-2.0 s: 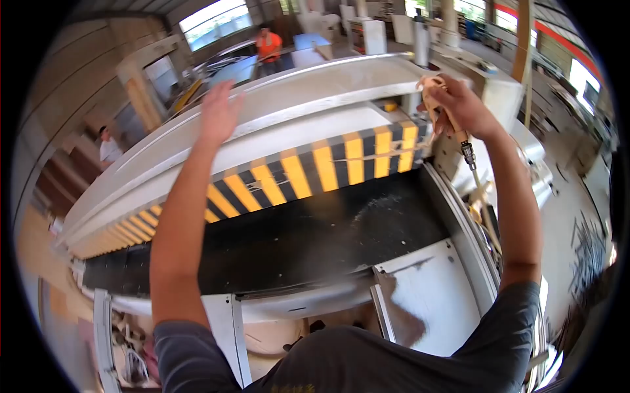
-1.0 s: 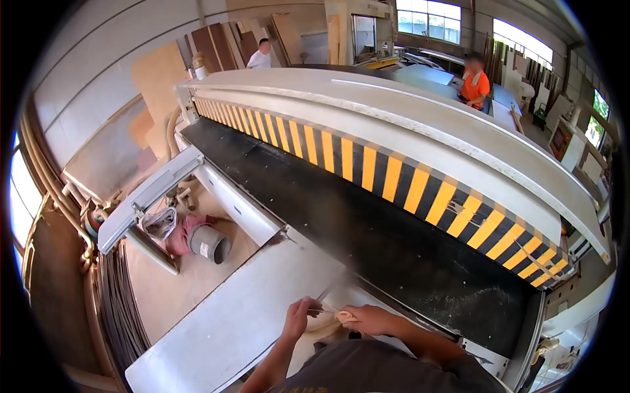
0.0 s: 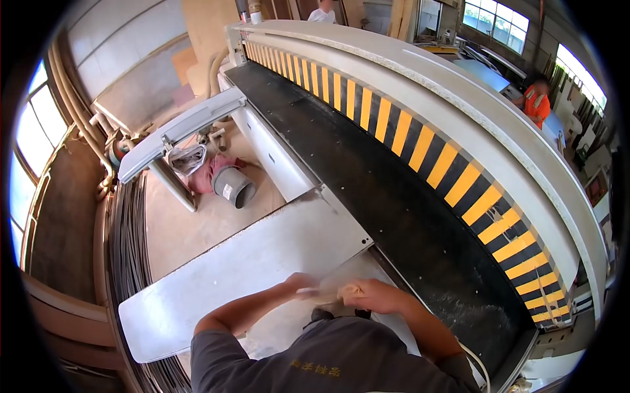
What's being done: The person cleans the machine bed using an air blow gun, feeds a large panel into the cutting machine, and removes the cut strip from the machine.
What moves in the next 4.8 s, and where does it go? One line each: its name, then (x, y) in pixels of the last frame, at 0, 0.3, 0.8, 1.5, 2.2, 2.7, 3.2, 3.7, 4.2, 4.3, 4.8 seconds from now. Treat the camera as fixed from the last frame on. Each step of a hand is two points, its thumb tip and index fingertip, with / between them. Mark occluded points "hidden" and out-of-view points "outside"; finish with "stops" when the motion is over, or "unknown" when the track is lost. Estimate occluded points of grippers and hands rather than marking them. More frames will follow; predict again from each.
tape-wrapped air blow gun: (348, 292) (369, 288) (402, 290) (471, 308) hidden outside outside hidden hidden hidden hidden
left hand: (316, 291)/(314, 288) (323, 257)/(325, 263) (403, 308)/(415, 281) (476, 323)/(485, 315) (444, 330)/(449, 319) (414, 343)/(410, 346) (404, 341)/(402, 346) (367, 341)/(368, 348) (304, 325)/(311, 321) (271, 311)/(276, 302) (173, 330)/(168, 314)
right hand: (343, 303)/(343, 293) (366, 298)/(365, 284) (399, 312)/(431, 277) (451, 351)/(478, 332) unknown

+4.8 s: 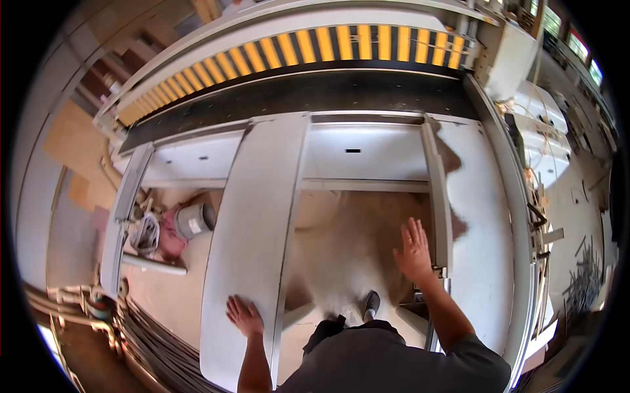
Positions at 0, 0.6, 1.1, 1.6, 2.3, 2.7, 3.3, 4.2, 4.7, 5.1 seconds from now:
left hand: (251, 303)/(235, 297) (232, 382)/(225, 371) outside (169, 371)/(171, 369) (149, 253)/(153, 255) (156, 253)/(159, 254) (172, 174)/(175, 171) (175, 127)/(173, 124) (173, 124)/(171, 121) unknown
right hand: (397, 251)/(405, 225) (246, 339)/(253, 323) (243, 337)/(242, 325) (220, 339)/(227, 334) (180, 305)/(183, 307) (192, 211)/(199, 207) (237, 148)/(250, 147) (255, 127)/(264, 132) unknown

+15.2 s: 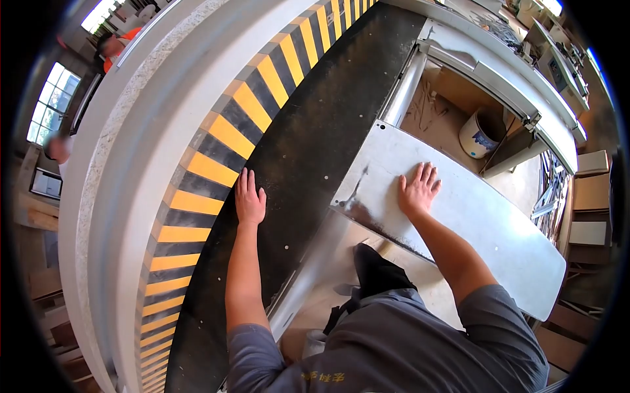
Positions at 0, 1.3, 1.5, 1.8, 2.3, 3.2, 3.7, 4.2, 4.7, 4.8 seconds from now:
large black panel: hidden hidden hidden hidden outside (269, 325) (282, 325) (291, 310) (293, 298) (292, 295)

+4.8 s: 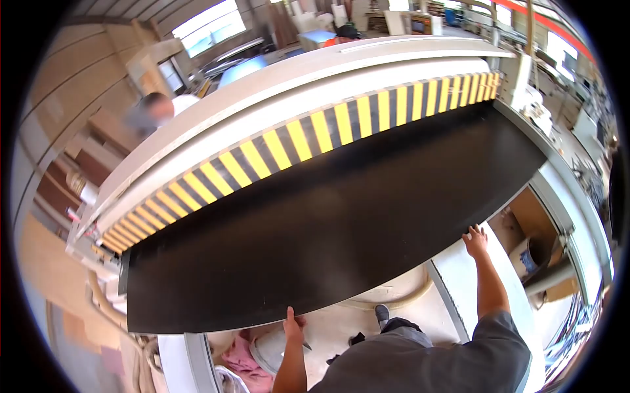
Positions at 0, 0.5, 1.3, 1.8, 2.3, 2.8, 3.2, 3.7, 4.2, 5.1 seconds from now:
large black panel: (333, 224) (365, 215) (396, 194) (388, 198) (373, 205) (368, 208) (371, 209) stops
left hand: (287, 306)/(296, 313) (289, 308)/(297, 321) (273, 304)/(287, 314) (267, 298)/(274, 300) (269, 298)/(280, 303) stops
right hand: (463, 235)/(470, 227) (465, 243)/(469, 234) (496, 201)/(493, 213) (493, 196)/(489, 205) stops

